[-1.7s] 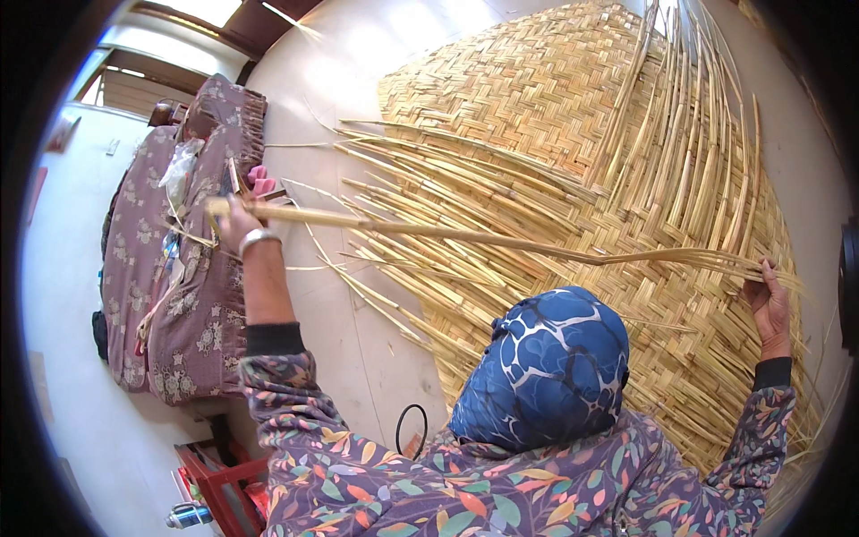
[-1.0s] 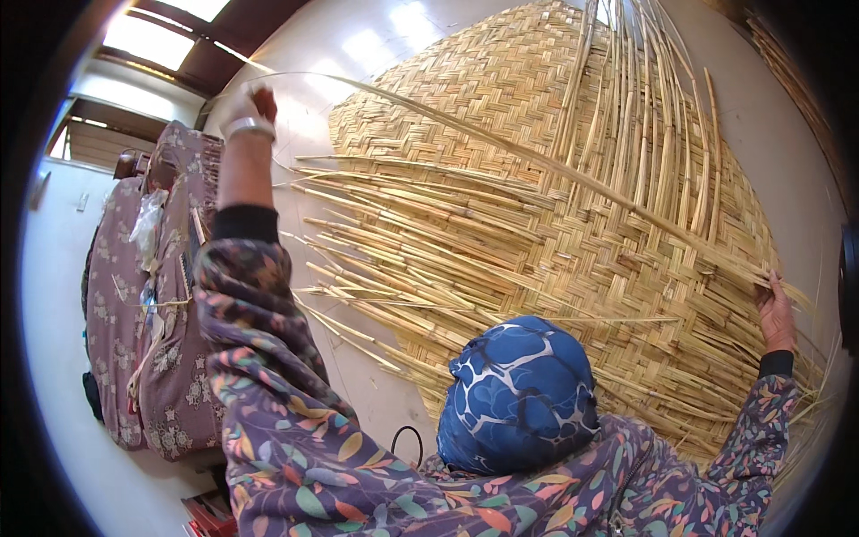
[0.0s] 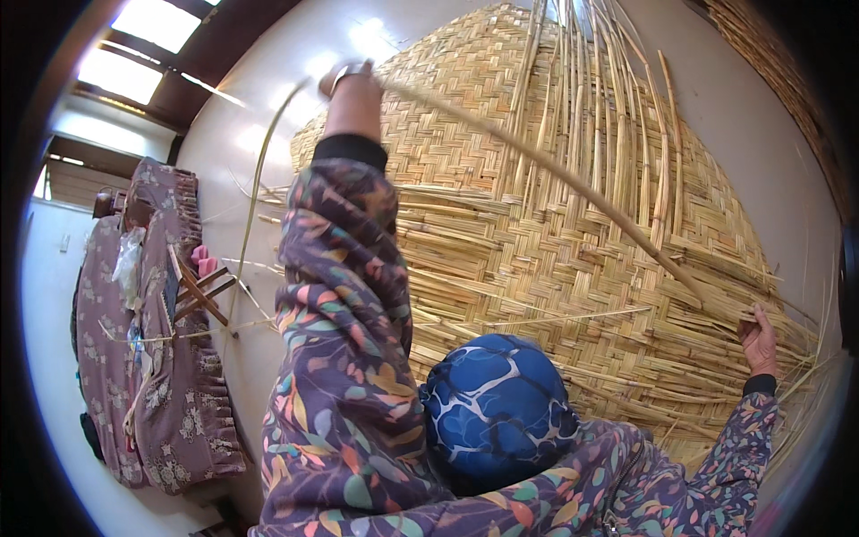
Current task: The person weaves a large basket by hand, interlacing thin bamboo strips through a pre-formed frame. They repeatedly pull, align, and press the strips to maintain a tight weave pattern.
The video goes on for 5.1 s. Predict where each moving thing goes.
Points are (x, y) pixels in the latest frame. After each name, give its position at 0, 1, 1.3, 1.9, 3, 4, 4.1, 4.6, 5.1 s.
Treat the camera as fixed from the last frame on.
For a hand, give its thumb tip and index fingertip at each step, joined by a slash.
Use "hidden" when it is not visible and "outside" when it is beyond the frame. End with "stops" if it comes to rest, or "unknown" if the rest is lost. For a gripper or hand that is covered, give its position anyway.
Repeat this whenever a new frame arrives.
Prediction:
long flat bamboo strip: (544, 161) (508, 287) (496, 228) (594, 234) (476, 204) (478, 223) (481, 221) (480, 202) (482, 201)
left hand: (355, 46)/(354, 53) (473, 113)/(466, 116) (299, 157)/(316, 162) (579, 238)/(567, 247) (494, 156)/(497, 161) (490, 116)/(504, 126) (502, 124)/(515, 132) (526, 147)/(539, 158) (543, 153)/(547, 163)
right hand: (759, 308)/(756, 304) (732, 304)/(728, 304) (733, 274)/(729, 268) (645, 240)/(638, 236) (599, 176)/(598, 178) (594, 165)/(599, 168) (596, 163)/(600, 165) (593, 137)/(593, 148) (591, 131)/(590, 138)

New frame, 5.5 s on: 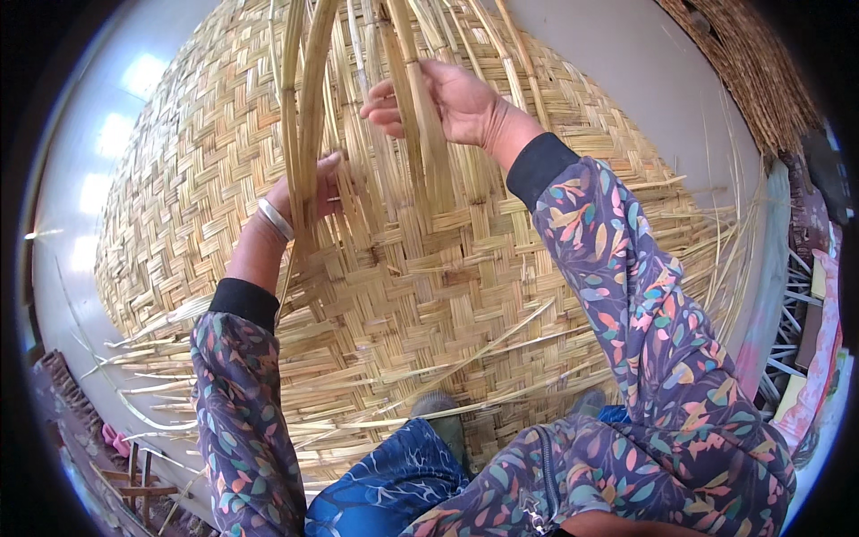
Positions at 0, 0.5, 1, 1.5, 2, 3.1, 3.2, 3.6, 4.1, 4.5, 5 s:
long flat bamboo strip: (291, 268) (287, 284) (314, 155) (355, 124) (450, 157) (468, 155) (473, 159) (447, 163) (390, 184) (392, 209) (398, 208)
left hand: (341, 157)/(355, 164) (316, 157)/(343, 161) (330, 166)/(358, 155) (335, 169)/(342, 169) (285, 201)/(280, 201) (274, 202)/(259, 210) (283, 192)/(272, 198) (272, 196)/(270, 201) (280, 212)/(273, 214) (285, 228)/(277, 220) (393, 233)/(381, 201)
right hand: (417, 56)/(374, 94) (364, 97)/(355, 112) (347, 95)/(339, 110) (408, 65)/(404, 66) (514, 143)/(514, 142) (577, 150)/(572, 147) (602, 157)/(595, 156) (486, 157)/(495, 157) (459, 169)/(477, 165) (460, 194)/(473, 190) (449, 188)/(467, 186)

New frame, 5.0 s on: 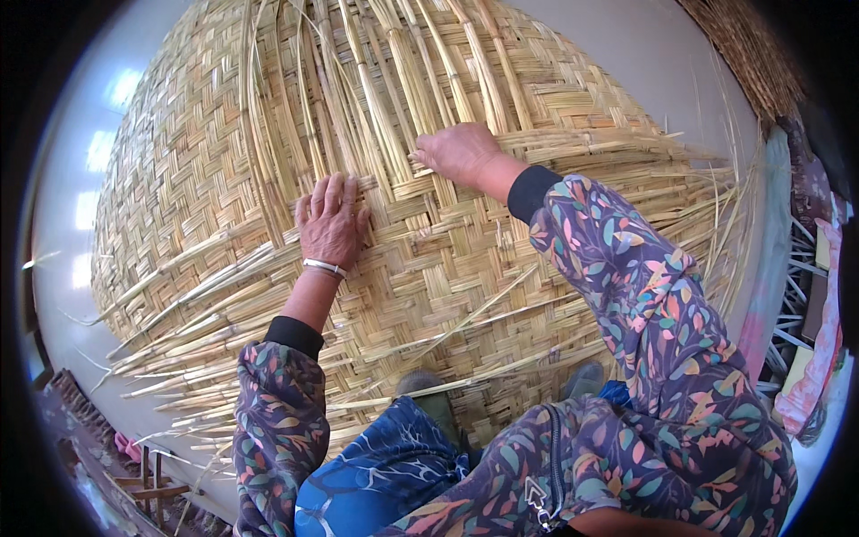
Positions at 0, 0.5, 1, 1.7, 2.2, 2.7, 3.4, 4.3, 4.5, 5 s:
long flat bamboo strip: (366, 184) (370, 187) (434, 166) (523, 155) (469, 100) (405, 82) (405, 82) (462, 67) (495, 85) (509, 127)
left hand: (365, 210)/(349, 179) (363, 217)/(350, 186) (376, 206)/(368, 166) (469, 168)/(453, 163) (448, 141)/(434, 143) (426, 130)/(417, 114) (423, 128)/(422, 122) (469, 114)/(469, 127) (465, 110)/(468, 129) (444, 110)/(458, 129)
right hand: (417, 158)/(436, 155) (417, 165)/(435, 162) (450, 152)/(468, 150) (560, 150)/(560, 141) (532, 126)/(534, 120) (501, 114)/(504, 111) (510, 97)/(504, 91) (478, 46)/(463, 56) (505, 41)/(498, 44) (564, 101)/(571, 109)

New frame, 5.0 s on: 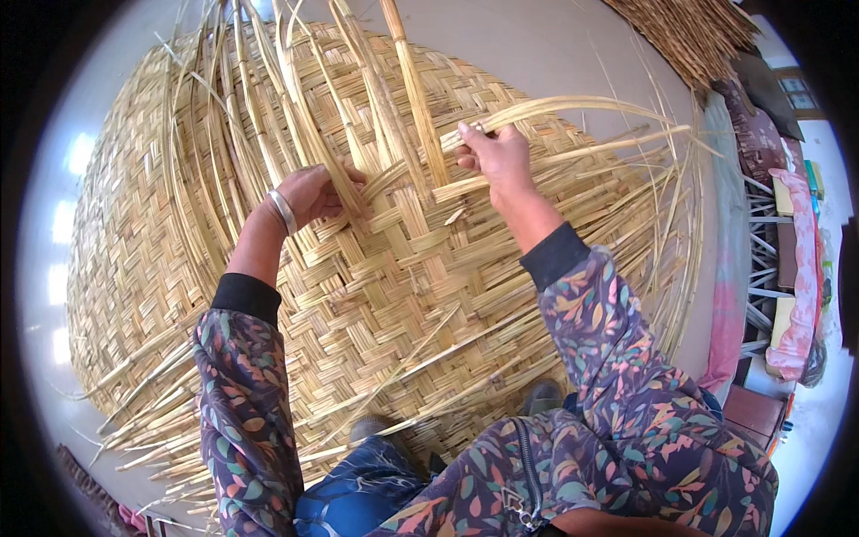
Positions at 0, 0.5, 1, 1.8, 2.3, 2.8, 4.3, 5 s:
long flat bamboo strip: (396, 172) (447, 153) (450, 164) (320, 230) stops
left hand: (344, 164)/(362, 178) (339, 185)/(330, 175) (357, 190)/(338, 179) (404, 228)/(377, 192) (405, 221)/(371, 183) (383, 225)/(361, 188) (407, 146)/(387, 130) (398, 159)/(383, 151)
right hand: (461, 126)/(471, 132) (466, 142)/(471, 145) (468, 148)/(473, 152) (458, 198)/(452, 207) (422, 220)/(412, 215) (440, 223)/(428, 215) (477, 278)/(465, 275) (473, 283)/(461, 279)

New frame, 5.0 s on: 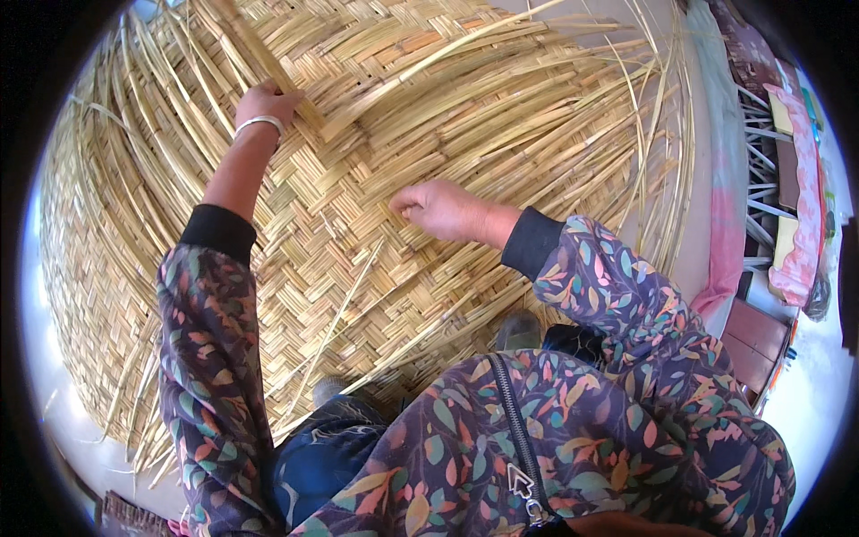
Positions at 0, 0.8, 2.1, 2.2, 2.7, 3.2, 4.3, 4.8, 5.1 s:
long flat bamboo strip: (329, 107) (329, 107) (329, 107) (329, 107) (231, 214) (227, 209) (207, 210) (198, 217) (179, 237)
left hand: (299, 97)/(285, 93) (146, 220)/(143, 220) (154, 215)/(168, 222) (158, 221)/(171, 225) (185, 261)/(187, 251) (185, 258)/(190, 249) (176, 251)/(175, 243) (152, 238)/(154, 227) (129, 260)/(122, 245)
right hand: (405, 214)/(394, 211) (404, 214)/(405, 213) (168, 120)/(169, 163) (166, 119)/(164, 165) (171, 160)/(183, 162) (202, 173)/(208, 155) (189, 239)/(185, 230) (187, 241)/(186, 233) (191, 231)/(193, 225)

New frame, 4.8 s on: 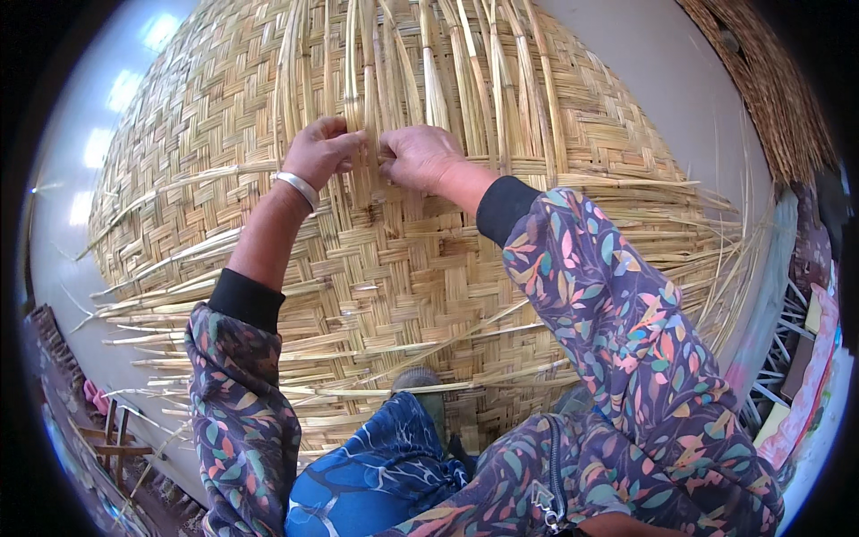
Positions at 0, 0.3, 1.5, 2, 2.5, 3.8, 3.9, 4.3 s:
long flat bamboo strip: (370, 153) (337, 154) (389, 126) (395, 157) (399, 169) stops
left hand: (358, 134)/(354, 127) (308, 129)/(308, 110) (372, 71)/(360, 79) (383, 159)/(405, 137) (396, 181)/(383, 168) (399, 175)/(388, 174) (401, 177)/(392, 174) (394, 172)/(382, 169)
right hand: (389, 166)/(385, 159) (398, 162)/(398, 159) (394, 155)/(400, 154) (398, 169)/(396, 160) (425, 175)/(430, 158) (412, 174)/(415, 168) stops

